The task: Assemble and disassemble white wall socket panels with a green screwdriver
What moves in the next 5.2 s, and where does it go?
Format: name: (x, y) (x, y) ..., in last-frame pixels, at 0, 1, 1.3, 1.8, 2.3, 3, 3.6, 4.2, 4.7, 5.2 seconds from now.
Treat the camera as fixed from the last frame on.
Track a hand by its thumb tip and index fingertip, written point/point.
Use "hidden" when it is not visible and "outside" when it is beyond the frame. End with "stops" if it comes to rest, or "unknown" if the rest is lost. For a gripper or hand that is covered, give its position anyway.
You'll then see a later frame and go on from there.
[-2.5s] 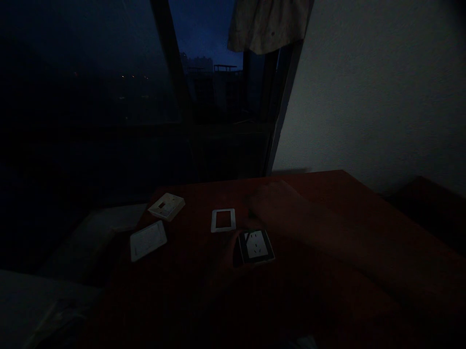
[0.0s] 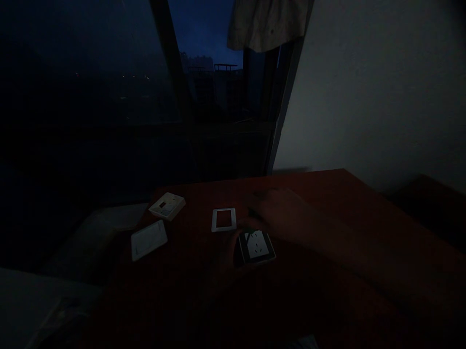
green screwdriver: (253, 213) (266, 207) (278, 218) (281, 222) (283, 227) (281, 233) (273, 238) (272, 238) (292, 224) (319, 206)
white wall socket: (256, 246) (257, 245) (258, 246) (258, 246) (258, 246) (258, 246) (257, 245) (257, 245) (275, 230) (301, 210)
white socket cover frame: (224, 219) (224, 219) (224, 219) (223, 219) (247, 223) (260, 240) (258, 243) (257, 242) (275, 228) (302, 208)
left hand: (256, 264)/(244, 229) (255, 267)/(245, 231) (236, 242)/(235, 226) (226, 231)/(232, 230) (247, 244)/(255, 239) (246, 253)/(241, 226) (248, 257)/(243, 230) (252, 264)/(242, 229) (273, 246)/(264, 217) (304, 224)/(290, 198)
right hand: (243, 219)/(252, 213) (265, 204)/(270, 203) (291, 216)/(283, 217) (281, 229)/(279, 234) (276, 232)/(275, 241) (272, 239)/(273, 249) (270, 246)/(267, 233) (270, 245)/(266, 235) (287, 229)/(285, 230) (313, 207)/(310, 213)

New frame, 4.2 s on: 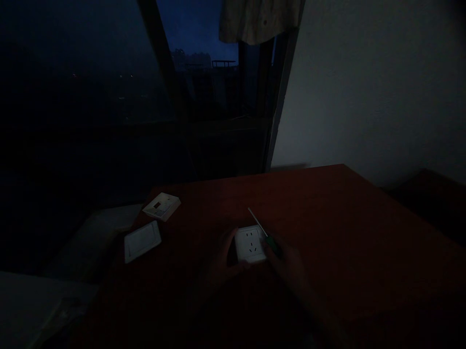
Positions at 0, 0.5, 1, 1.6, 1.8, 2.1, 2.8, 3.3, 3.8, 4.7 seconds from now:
green screwdriver: (267, 238) (289, 222) (317, 203) (291, 208) (260, 221) (258, 226) (257, 226) (266, 226) (264, 236) (268, 235)
white wall socket: (251, 244) (270, 229) (298, 208) stops
white socket cover frame: (251, 242) (270, 227) (298, 206) stops
white mounting box: (162, 207) (162, 207) (162, 207) (162, 207) (162, 207) (162, 207) (171, 204) (244, 236) (245, 245) (245, 246)
left hand: (247, 264)/(238, 229) (269, 245)/(260, 215) (301, 221)/(287, 196) (274, 225)/(273, 208) (247, 235)/(250, 225) (206, 223)/(207, 216) (179, 209)/(168, 197) (244, 261)/(238, 218) (250, 273)/(241, 227) (157, 244)/(156, 234)
right hand: (265, 244)/(262, 234) (283, 227)/(282, 229) (310, 205)/(308, 211) (288, 214)/(286, 215) (257, 226)/(258, 234) (254, 233)/(255, 236) (255, 234)/(254, 236) (261, 233)/(259, 236) (263, 246)/(258, 240) (264, 244)/(261, 243)

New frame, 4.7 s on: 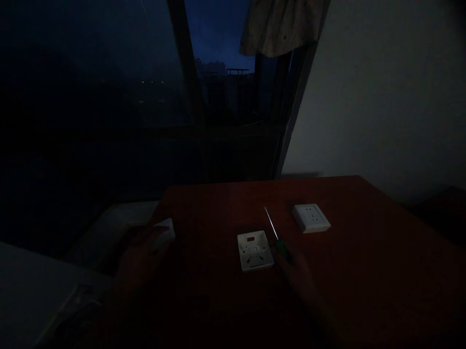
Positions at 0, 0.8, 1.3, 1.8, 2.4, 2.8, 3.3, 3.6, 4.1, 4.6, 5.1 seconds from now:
green screwdriver: (279, 241) (280, 242) (271, 299) (263, 298) (262, 298) (261, 296) (259, 295) (258, 292) (283, 275) (282, 273) (276, 274)
switch panel with dark base: (162, 236) (175, 230) (224, 250) (224, 251) (224, 251) (225, 252) (225, 252) (225, 255) (225, 259) stops
white switch cover frame: (162, 236) (175, 230) (224, 250) (224, 251) (224, 251) (225, 252) (225, 251) (224, 247) (222, 220) (227, 222) (226, 223)
left hand: (172, 240)/(171, 230) (181, 238)/(176, 212) (227, 262)/(223, 232) (225, 263)/(224, 232) (225, 264)/(225, 231) (227, 265)/(226, 232) (228, 267)/(227, 233) (230, 263)/(225, 229) (227, 230)/(224, 207) (227, 230)/(229, 210) (230, 274)/(228, 237)
right hand: (274, 250)/(271, 249) (275, 249)/(272, 249) (283, 326)/(273, 291) (275, 323)/(265, 295) (273, 323)/(263, 294) (269, 316)/(261, 291) (266, 305)/(258, 293) (267, 303)/(258, 292) (291, 291)/(284, 277) (291, 289)/(283, 273) (284, 290)/(276, 274)

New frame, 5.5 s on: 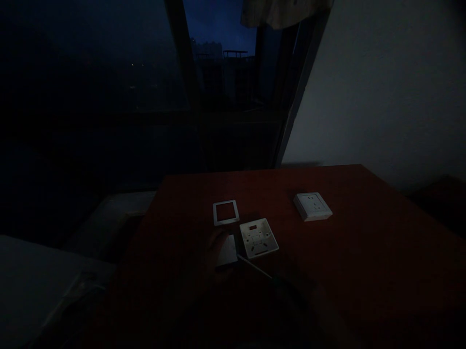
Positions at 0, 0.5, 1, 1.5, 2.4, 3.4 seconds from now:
green screwdriver: (272, 278) (277, 266) (281, 277) (275, 270) (270, 249) (280, 268)
white switch rocker: (231, 249) (237, 248) (236, 256) (235, 255) (235, 254) (219, 228)
left hand: (227, 267)/(230, 232) (235, 267)/(239, 232) (236, 275)/(238, 237) (235, 271)/(236, 239) (237, 272)/(237, 239) (222, 235)/(220, 213)
right hand: (281, 287)/(272, 274) (284, 278)/(275, 262) (291, 286)/(278, 270) (290, 284)/(273, 273) (287, 258)/(282, 263) (289, 271)/(271, 264)

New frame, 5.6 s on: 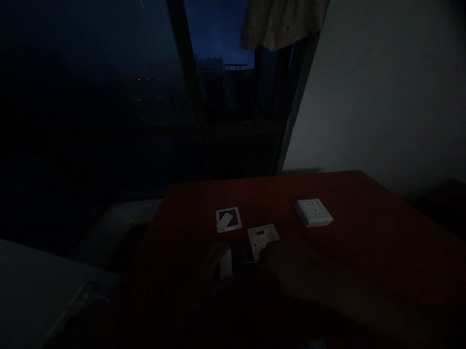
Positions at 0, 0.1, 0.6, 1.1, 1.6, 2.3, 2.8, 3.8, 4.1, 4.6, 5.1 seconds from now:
green screwdriver: (261, 261) (263, 261) (269, 272) (279, 288) (292, 260) (282, 232) stops
switch panel with dark base: hidden (231, 263) (231, 263) (233, 260) (233, 258) (232, 255) (266, 240) stops
white switch rocker: hidden (226, 264) (226, 263) (232, 217) stops
right hand: (275, 271)/(271, 275) (274, 265)/(272, 272) (276, 272)/(265, 275) (287, 290)/(277, 284) (296, 263)/(290, 271) (282, 237)/(277, 236) stops

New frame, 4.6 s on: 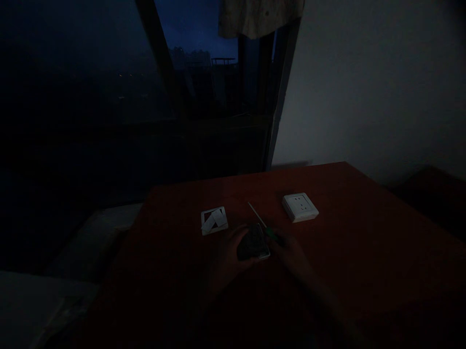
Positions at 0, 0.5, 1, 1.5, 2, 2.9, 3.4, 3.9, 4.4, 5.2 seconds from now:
green screwdriver: (267, 229) (267, 229) (266, 232) (267, 231) (271, 228) (272, 229) (272, 228) (272, 229) (272, 229) (284, 221)
left hand: (257, 259)/(252, 229) (246, 267)/(239, 228) (247, 267)/(238, 229) (246, 268)/(239, 230) (193, 242)/(196, 234) (224, 243)/(228, 241) (259, 240)/(266, 240) (259, 241)/(265, 243) (259, 242)/(263, 242) (252, 267)/(247, 228)
right hand: (267, 237)/(263, 235) (267, 238)/(263, 235) (266, 240)/(263, 238) (267, 240)/(263, 238) (271, 237)/(267, 236) (271, 237)/(267, 236) (271, 238)/(269, 238) (270, 237)/(268, 239) (271, 237)/(269, 240) (302, 236)/(290, 217)

